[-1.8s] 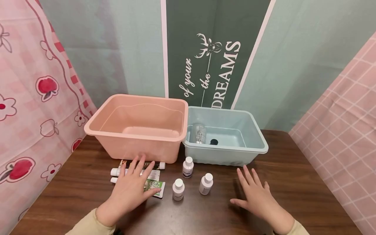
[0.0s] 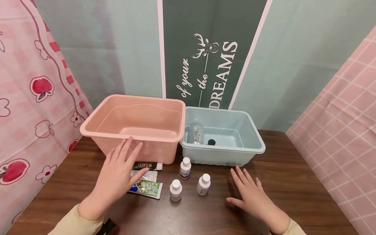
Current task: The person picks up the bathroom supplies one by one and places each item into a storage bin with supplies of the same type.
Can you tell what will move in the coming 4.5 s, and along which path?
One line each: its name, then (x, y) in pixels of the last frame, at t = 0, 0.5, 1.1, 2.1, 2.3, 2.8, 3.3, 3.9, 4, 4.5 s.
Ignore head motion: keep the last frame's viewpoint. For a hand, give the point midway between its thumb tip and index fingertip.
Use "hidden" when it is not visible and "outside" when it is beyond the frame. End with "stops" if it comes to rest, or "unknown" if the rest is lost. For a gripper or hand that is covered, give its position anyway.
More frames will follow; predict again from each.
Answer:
left hand: (146, 157) (145, 154) (144, 150) stops
right hand: (234, 186) (228, 187) (220, 188) (212, 184) (211, 184) (207, 185) (205, 184) stops

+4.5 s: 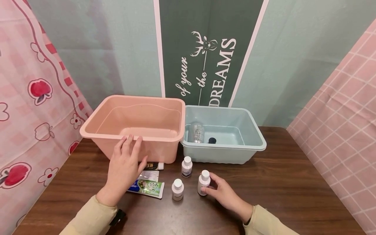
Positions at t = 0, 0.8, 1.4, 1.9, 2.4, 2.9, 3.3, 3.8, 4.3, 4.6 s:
small white pill bottle: (204, 183) (207, 182) (208, 183) (209, 181) (211, 182) (213, 183) (215, 181) (219, 180) (224, 180) (226, 181)
right hand: (205, 184) (207, 185) (211, 184) (212, 183) (215, 183) (217, 183) (219, 182) (223, 181) (229, 182) (232, 182)

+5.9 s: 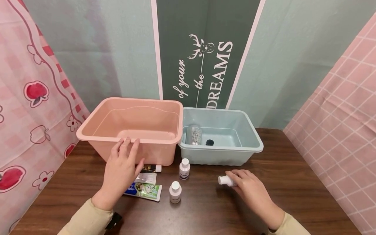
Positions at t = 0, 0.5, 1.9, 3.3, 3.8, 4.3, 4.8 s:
small white pill bottle: (229, 180) (229, 179) (234, 178) (238, 174) (238, 172) (240, 169) (242, 165)
right hand: (234, 181) (235, 180) (240, 180) (243, 176) (245, 173) (246, 170) (247, 167)

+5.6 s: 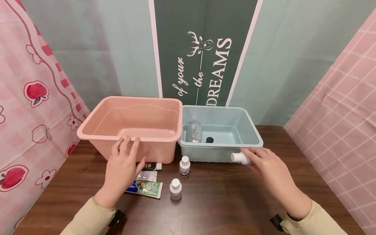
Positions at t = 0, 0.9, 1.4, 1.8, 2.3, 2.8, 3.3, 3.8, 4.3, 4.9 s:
small white pill bottle: (243, 158) (243, 152) (242, 149) (241, 148) (241, 147) (242, 146) (242, 144) (240, 141) (239, 138) (238, 136)
right hand: (248, 159) (246, 153) (249, 151) (247, 149) (248, 149) (249, 147) (248, 146) (246, 143) (246, 139) (244, 138)

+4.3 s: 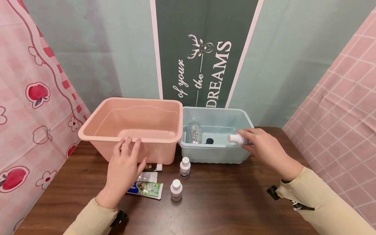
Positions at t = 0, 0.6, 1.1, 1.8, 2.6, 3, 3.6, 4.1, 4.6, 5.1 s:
small white pill bottle: (239, 139) (237, 137) (236, 136) (240, 136) (235, 131) (234, 132) (237, 128) (236, 125) stops
right hand: (246, 140) (244, 139) (243, 138) (247, 139) (240, 134) (241, 134) (243, 130) (241, 129) stops

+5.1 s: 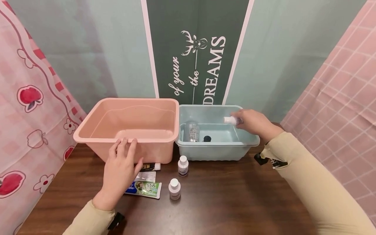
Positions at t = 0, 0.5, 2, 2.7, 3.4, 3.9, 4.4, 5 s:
small white pill bottle: (233, 120) (232, 118) (228, 114) (226, 114) (226, 112) (224, 110) (223, 110) (220, 114)
right hand: (239, 123) (238, 123) (235, 118) (232, 118) (232, 114) (229, 114) (229, 114) (227, 117)

